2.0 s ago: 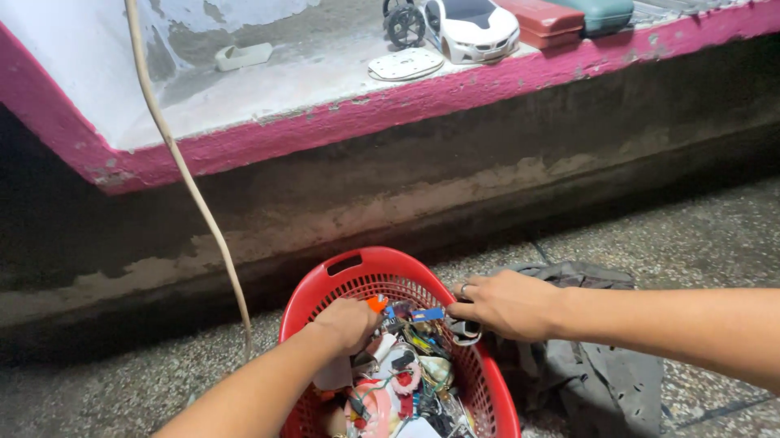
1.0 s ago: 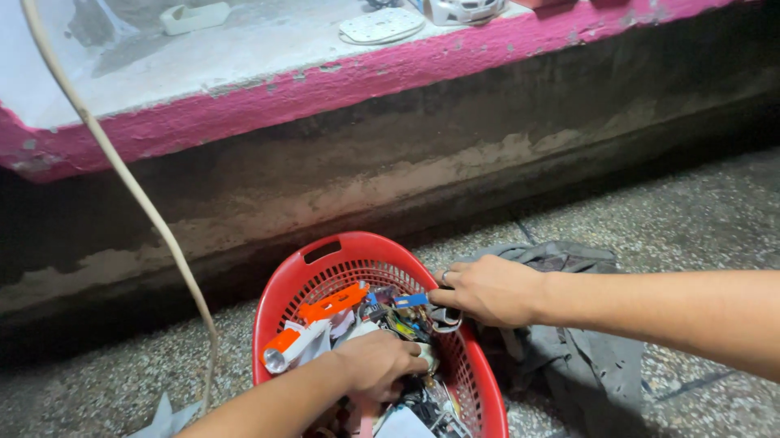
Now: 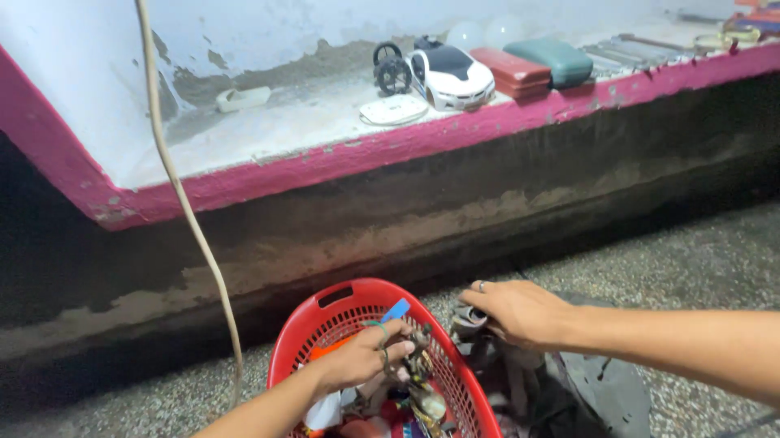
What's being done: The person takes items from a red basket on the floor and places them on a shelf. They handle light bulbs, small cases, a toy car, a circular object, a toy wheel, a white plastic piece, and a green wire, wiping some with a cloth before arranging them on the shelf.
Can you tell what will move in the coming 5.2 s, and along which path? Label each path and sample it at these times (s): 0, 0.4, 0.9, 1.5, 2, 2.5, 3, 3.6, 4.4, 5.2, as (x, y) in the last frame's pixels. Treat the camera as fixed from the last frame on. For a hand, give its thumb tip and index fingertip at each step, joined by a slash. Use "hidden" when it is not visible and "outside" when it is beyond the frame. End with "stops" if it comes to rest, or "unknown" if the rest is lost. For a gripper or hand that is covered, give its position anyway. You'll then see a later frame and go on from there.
grey cloth: (548, 383) (540, 364) (506, 383) (506, 390) (526, 393) (525, 372) stops
green wire with black fitting: (408, 338) (410, 303) (389, 291) (347, 267) (310, 266) (360, 274) (432, 316) (430, 330) (423, 328) (444, 346)
left hand: (412, 345)/(418, 347) (420, 304)/(418, 310) (400, 283)/(396, 283) (357, 264)/(346, 252) (310, 258)/(305, 265) (367, 280)/(373, 267) (438, 317)/(447, 297) (450, 355)/(442, 307) (459, 338)/(461, 301) (440, 315)/(446, 307)
right hand: (489, 325)/(461, 300) (485, 295)/(474, 281) (414, 328)/(410, 316) (395, 329)/(391, 320) (439, 414)/(419, 411) (446, 309)/(440, 285) (457, 292)/(446, 273) (471, 299)/(472, 284) (465, 298)/(456, 279) (439, 305)/(445, 289)

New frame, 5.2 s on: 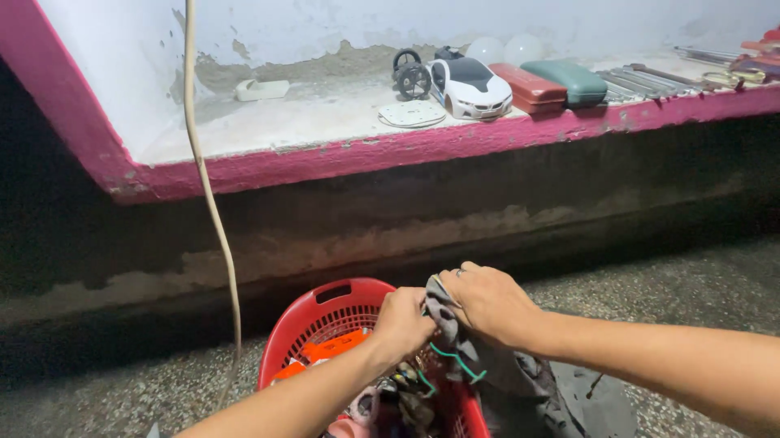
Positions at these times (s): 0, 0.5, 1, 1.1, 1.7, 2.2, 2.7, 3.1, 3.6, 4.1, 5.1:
grey cloth: (524, 383) (529, 347) (515, 369) (514, 369) (521, 367) (524, 372) (522, 367) (530, 372) (537, 341) (535, 363) (533, 344)
green wire with black fitting: (441, 350) (429, 291) (446, 264) (457, 267) (432, 279) (435, 285) (420, 273) (412, 267) (386, 261) (390, 227) (265, 249)
left hand: (438, 320)/(445, 313) (438, 292)/(442, 303) (435, 263)/(443, 266) (438, 271)/(430, 258) (432, 275)/(431, 263) (435, 253)/(428, 263) (417, 251)/(405, 261) (408, 242)/(404, 257) (380, 236)/(374, 237) (392, 204)/(378, 214) (256, 233)/(245, 236)
right hand: (440, 310)/(446, 295) (510, 235)/(495, 253) (455, 262)/(455, 277) (455, 263)/(454, 275) (456, 270)/(442, 275) (439, 281)/(432, 285) (439, 287)/(450, 312) (450, 288)/(447, 305) (506, 231)/(492, 229) (427, 275)/(421, 289) (522, 241)/(534, 258)

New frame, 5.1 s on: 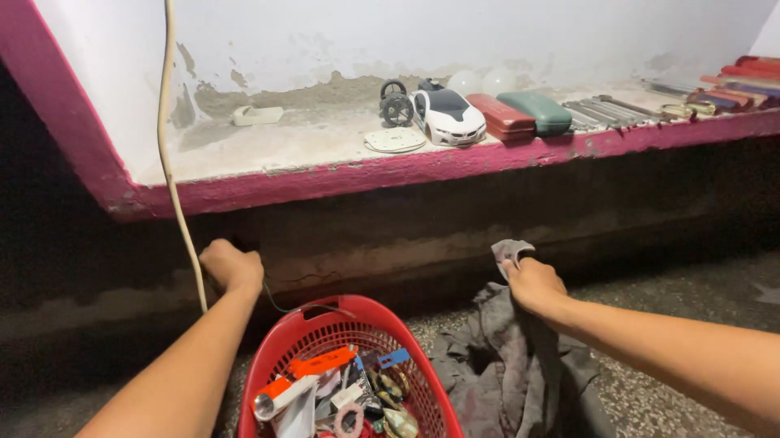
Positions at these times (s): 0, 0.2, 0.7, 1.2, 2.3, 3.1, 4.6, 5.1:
grey cloth: (514, 365) (502, 364) (588, 347) stops
green wire with black fitting: (258, 270) (304, 256) (362, 240) (436, 245) (473, 254) (468, 248) (496, 249) (495, 270)
left hand: (249, 254)/(239, 257) (292, 237)/(281, 244) (356, 218)/(342, 221) (436, 231)/(429, 233) (466, 266)/(465, 252) (447, 253)/(448, 243) (484, 256)/(488, 258) (485, 280)/(481, 262)
right hand: (506, 263)/(518, 280) (455, 256)/(447, 269) (410, 291)/(412, 234) (445, 296)/(457, 249) (528, 305)/(518, 294) (515, 284)/(497, 262) (499, 275)/(488, 282) (512, 297)/(524, 294)

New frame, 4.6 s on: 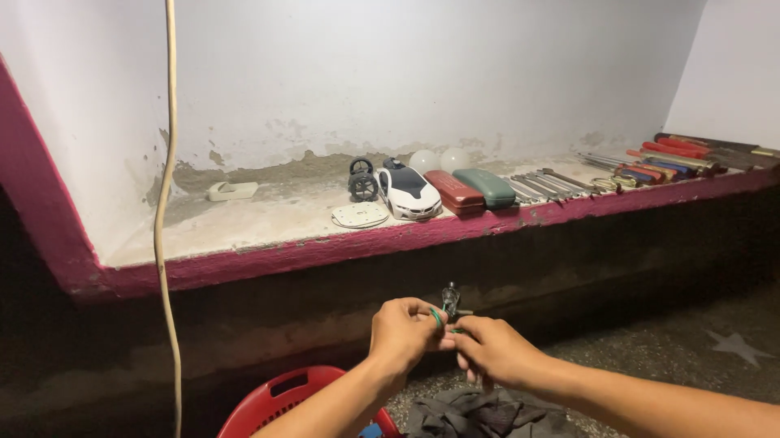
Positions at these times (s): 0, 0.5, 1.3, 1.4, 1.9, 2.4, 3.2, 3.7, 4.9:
grey cloth: (481, 416) (481, 416) (481, 416) (481, 416) (481, 416) (481, 416) (481, 416) (481, 416) outside
green wire with black fitting: (447, 310) (447, 331) (441, 354) (462, 355) (441, 301) (409, 274) (269, 202) stops
left hand: (438, 316)/(443, 319) (440, 341)/(436, 322) (436, 363)/(449, 315) (434, 365)/(446, 306) (424, 312)/(429, 298) (389, 300)/(395, 272) (326, 309)/(333, 300) outside/(309, 430) outside
right hand: (454, 335)/(445, 341) (466, 357)/(478, 353) (454, 345)/(440, 333) (456, 334)/(458, 329) (446, 317)/(441, 335) (410, 271)/(411, 308) (297, 144)/(322, 152) (421, 424)/(422, 418) (452, 387)/(438, 367)

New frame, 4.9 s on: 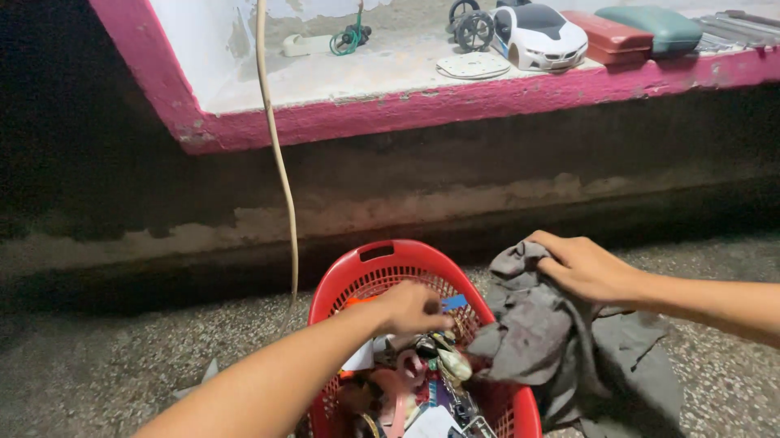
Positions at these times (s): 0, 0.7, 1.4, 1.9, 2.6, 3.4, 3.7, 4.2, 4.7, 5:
grey cloth: (561, 341) (578, 359) (582, 355) (581, 358) (584, 363) (603, 363) (596, 355) (583, 352) (589, 326) (589, 315)
small blue and white striped block: hidden (432, 387) (432, 387) (432, 387) (447, 350) (466, 304) (477, 273) (500, 241) (511, 225) (510, 238)
left hand: (447, 328)/(435, 319) (398, 404)/(418, 372) (422, 400)/(438, 382) (409, 410)/(436, 389) (389, 423)/(430, 395) (457, 293)/(454, 321) (474, 253)/(482, 276) (515, 246)/(501, 242) (524, 235)/(502, 218) (506, 221)/(509, 269)
right hand: (541, 262)/(526, 244) (550, 304)/(548, 286) (539, 307)/(537, 291) (548, 315)/(539, 298) (564, 326)/(555, 307) (496, 291)/(487, 269) (489, 263)/(496, 258) (516, 225)/(516, 248) (524, 205)/(529, 235) (523, 211)/(543, 221)

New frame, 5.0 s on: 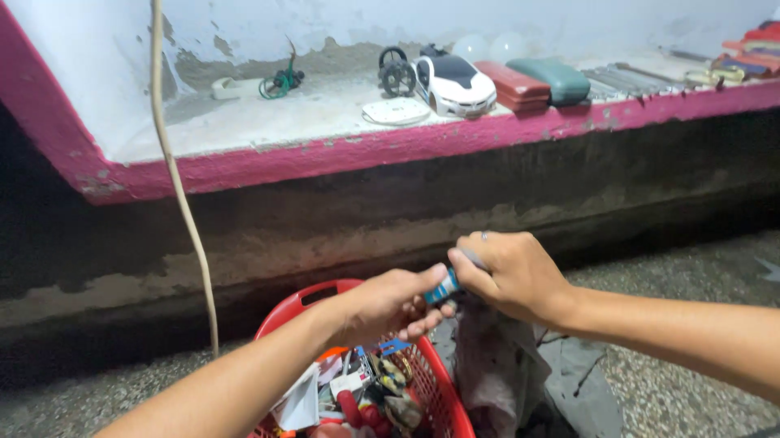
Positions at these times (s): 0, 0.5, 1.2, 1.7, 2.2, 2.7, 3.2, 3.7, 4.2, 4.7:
grey cloth: (512, 371) (505, 358) (524, 334) (516, 355) (525, 325) (506, 336) (518, 350) (533, 337) (502, 270) (490, 273)
small blue and white striped block: (442, 287) (449, 271) (462, 275) (479, 268) (459, 244) (470, 255) (491, 266) (494, 267) (412, 197) (223, 76)
left hand: (439, 267)/(447, 315) (462, 274)/(457, 296) (457, 288)/(445, 266) (490, 281)/(469, 269) (449, 239)/(451, 243) (475, 262)/(450, 240) (505, 278)/(495, 282) (500, 268)/(496, 278) (414, 208)/(400, 202) (326, 103)/(278, 48)
right hand: (453, 259)/(475, 266) (468, 250)/(483, 261) (514, 220)/(500, 253) (482, 242)/(493, 273) (530, 202)/(520, 228) (471, 248)/(453, 228) (483, 229)/(488, 238) (478, 235)/(504, 237) (466, 185)/(483, 196) (456, 181)/(462, 175)

